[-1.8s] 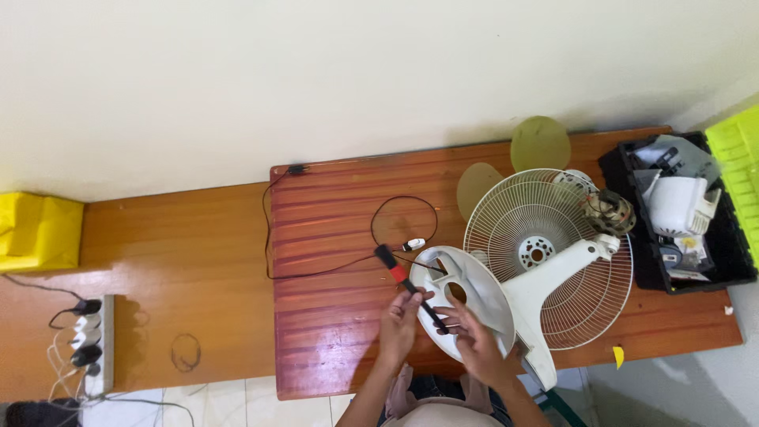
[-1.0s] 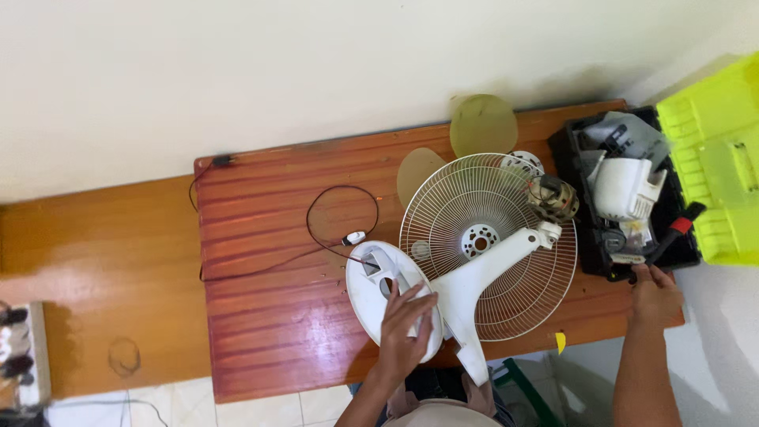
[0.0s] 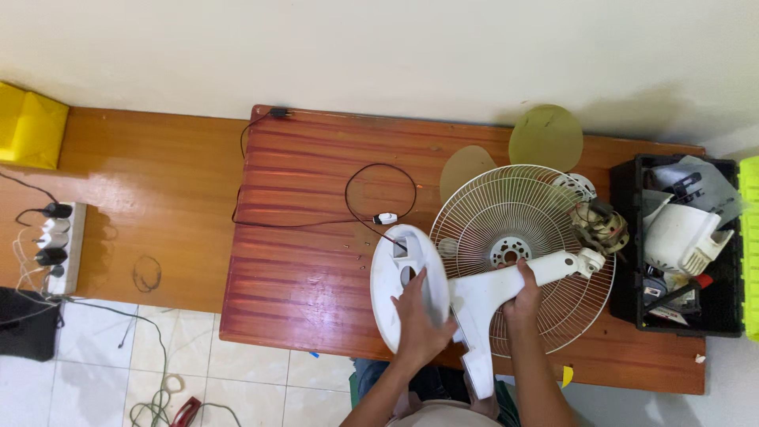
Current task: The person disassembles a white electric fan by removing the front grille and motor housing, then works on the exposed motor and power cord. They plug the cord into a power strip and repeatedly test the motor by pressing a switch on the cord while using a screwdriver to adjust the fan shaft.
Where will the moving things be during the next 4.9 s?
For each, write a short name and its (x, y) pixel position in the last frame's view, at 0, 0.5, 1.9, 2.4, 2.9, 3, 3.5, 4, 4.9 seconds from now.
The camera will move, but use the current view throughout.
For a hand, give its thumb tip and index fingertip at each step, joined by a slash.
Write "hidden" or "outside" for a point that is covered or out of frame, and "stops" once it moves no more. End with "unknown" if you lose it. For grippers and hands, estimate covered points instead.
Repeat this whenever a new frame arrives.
round white fan base: (409, 288) (384, 297) (381, 292) (377, 302) (392, 278) (399, 274) (400, 285) (385, 290) (402, 229)
white fan stand with motor: (508, 283) (511, 264) (495, 265) (511, 259) (517, 252) (526, 254) (522, 260) (509, 258) (522, 244)
left hand: (451, 321)/(422, 271) (370, 326)/(383, 307) (336, 273)/(388, 250) (335, 226)/(370, 178) (296, 229)/(326, 182) (280, 242)/(311, 212) (342, 213)/(324, 174) (296, 192)/(331, 154) (364, 282)/(366, 269)
right hand: (521, 261)/(519, 261) (542, 243)/(536, 239) (516, 247)/(536, 232) (537, 242)/(549, 226) (551, 237)/(564, 229) (562, 240)/(571, 228) (552, 239)/(564, 229) (530, 240)/(548, 226) (549, 230)/(575, 221)

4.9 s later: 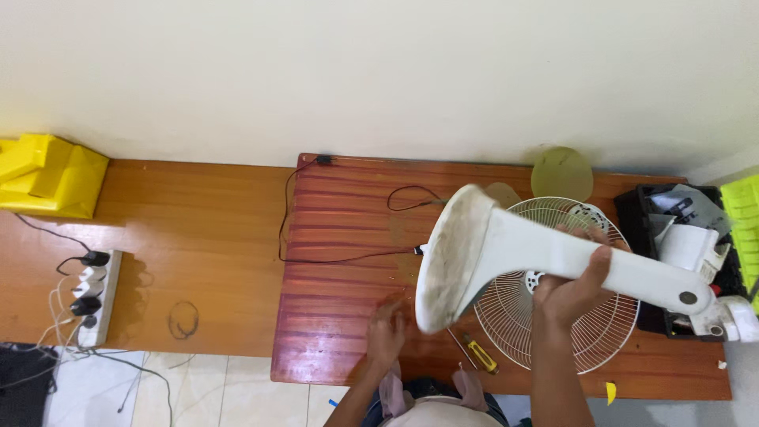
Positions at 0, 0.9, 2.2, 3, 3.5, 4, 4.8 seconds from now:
round white fan base: (454, 257) (347, 257) (376, 328) (452, 338) (428, 329) (330, 350) (328, 298)
white fan stand with motor: (581, 261) (434, 256) (401, 237) (438, 239) (430, 234) (380, 271) (384, 260)
left hand: (399, 315)/(399, 301) (324, 303)/(324, 291) (308, 307)/(310, 296) (359, 319)/(373, 315) (340, 316)/(358, 310) (299, 321)/(301, 309) (348, 306)/(318, 268)
right hand: (602, 249)/(616, 242) (411, 250)/(423, 230) (415, 230)/(388, 228) (489, 298)/(459, 288) (469, 273)/(442, 269) (406, 254)/(393, 244) (373, 263)/(387, 248)

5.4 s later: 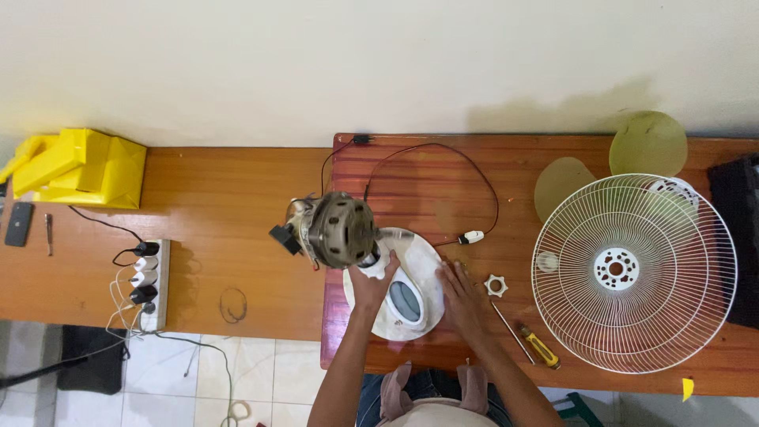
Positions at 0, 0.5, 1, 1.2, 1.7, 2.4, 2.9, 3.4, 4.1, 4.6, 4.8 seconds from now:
round white fan base: (396, 285) (427, 287) (401, 276) (402, 283) (384, 281) (433, 284) (446, 285) (446, 285) (446, 285) (432, 291) (439, 283)
white fan stand with motor: (365, 255) (418, 262) (382, 282) (373, 280) (360, 278) (428, 278) (458, 263) (458, 263) (458, 263) (448, 258) (456, 254)
left hand: (396, 259)/(376, 246) (428, 268)/(425, 247) (398, 271)/(389, 250) (403, 268)/(392, 247) (388, 271)/(372, 246) (441, 273)/(431, 254) (458, 277)/(430, 265) (503, 252)/(524, 249) (472, 293)/(479, 284) (411, 253)/(405, 233) (408, 248)/(396, 224)
right hand: (447, 290)/(440, 269) (501, 287)/(499, 259) (447, 298)/(449, 270) (467, 281)/(475, 255) (433, 296)/(433, 269) (498, 275)/(503, 268) (538, 273)/(536, 265) (539, 280)/(538, 248) (535, 268)/(535, 249) (440, 266)/(457, 232) (450, 257)/(464, 234)

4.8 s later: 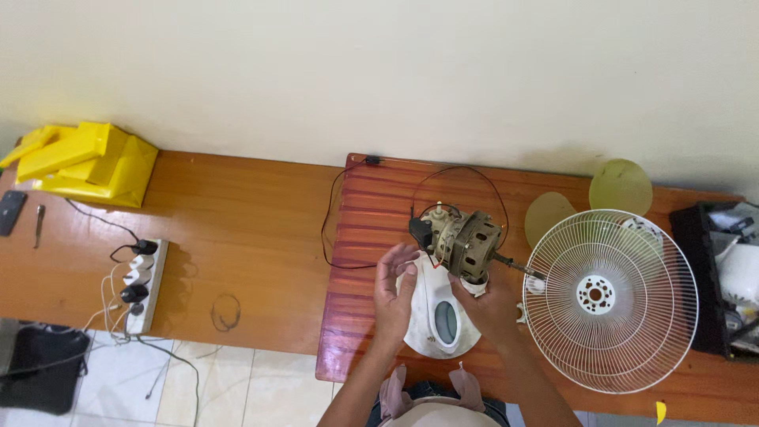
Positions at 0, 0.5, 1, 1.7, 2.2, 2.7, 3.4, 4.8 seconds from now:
round white fan base: (436, 305) (436, 305) (436, 305) (436, 305) (436, 305) (436, 305) (436, 305) (456, 291)
white fan stand with motor: (464, 273) (474, 273) (467, 268) (462, 266) (462, 266) (462, 266) (462, 266) (486, 262)
fan power cord with white switch and black plug: (372, 266) (372, 266) (372, 266) (372, 266) (372, 266) (372, 266) (372, 266) (385, 218)
left hand: (414, 267)/(404, 245) (432, 257)/(424, 244) (419, 264)/(408, 248) (412, 260)/(393, 236) (424, 250)/(402, 222) (424, 250)/(400, 222) (409, 272)/(406, 261) (314, 274)/(313, 272)
right hand: (451, 280)/(464, 261) (460, 286)/(472, 265) (457, 285)/(467, 268) (530, 271)/(539, 239) (527, 258)/(533, 260) (522, 260)/(532, 252) (557, 267)/(548, 263) (461, 264)/(474, 296)

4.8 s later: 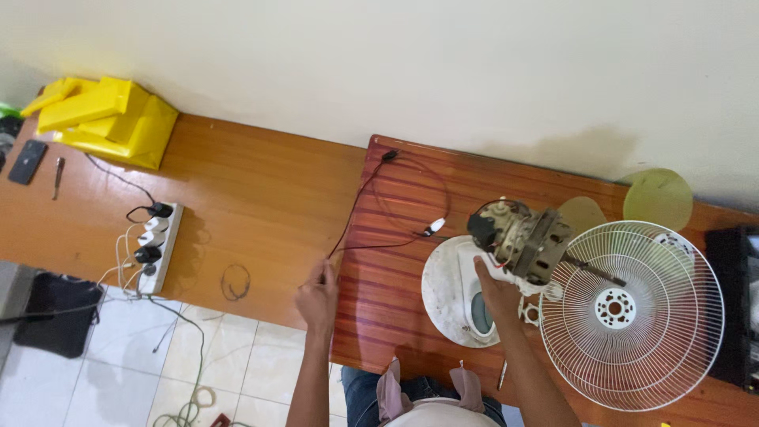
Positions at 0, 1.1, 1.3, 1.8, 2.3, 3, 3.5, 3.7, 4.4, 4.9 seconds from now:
fan power cord with white switch and black plug: (435, 225) (439, 224) (438, 229) (430, 228) (453, 224) (457, 193) (458, 214) (452, 213) (421, 220) (437, 226)
gray plug with cable: (148, 270) (148, 270) (148, 270) (148, 270) (148, 270) (135, 303) (192, 304) (172, 313) hidden hidden
left hand: (327, 262)/(325, 259) (354, 300)/(360, 301) (300, 296)/(302, 287) (367, 333)/(369, 315) (302, 317)/(305, 303) (149, 311)/(144, 315) (259, 311)/(247, 301) (293, 317)/(300, 310) (175, 287)/(181, 282) (181, 287)/(184, 284)
right hand: (476, 265)/(486, 298) (432, 314)/(423, 324) (435, 318)/(423, 326) (416, 332)/(415, 309) (438, 283)/(472, 259) (399, 288)/(403, 279) (330, 311)/(337, 296) (305, 318)/(310, 304) (339, 318)/(344, 299) (358, 327)/(365, 306)

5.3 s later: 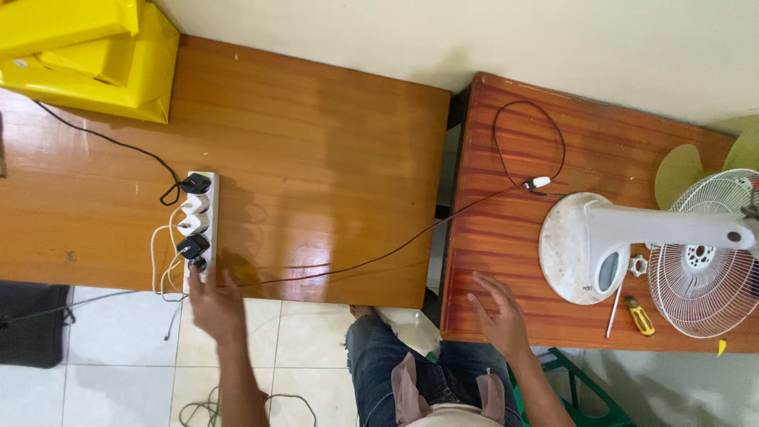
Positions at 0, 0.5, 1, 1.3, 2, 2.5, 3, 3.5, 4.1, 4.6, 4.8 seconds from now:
fan power cord with white switch and black plug: (537, 183) (537, 183) (537, 183) (537, 183) (537, 183) (537, 183) (509, 180) (499, 233) (519, 269) (532, 276) (530, 276)
left hand: (227, 272)/(216, 265) (365, 291)/(355, 272) (526, 302)/(529, 281) (550, 300)/(549, 275) (539, 311)/(542, 279) (496, 200)/(494, 182) (485, 194)/(475, 185) (482, 240)/(471, 229) (496, 271)/(492, 262) (513, 280)/(503, 266) (511, 280)/(498, 263)
right hand: (470, 297)/(473, 276) (510, 295)/(516, 277) (578, 298)/(584, 275) (586, 295)/(580, 270) (569, 290)/(568, 267) (571, 288)/(574, 261) (574, 288)/(574, 266) (568, 284)/(568, 260) stops

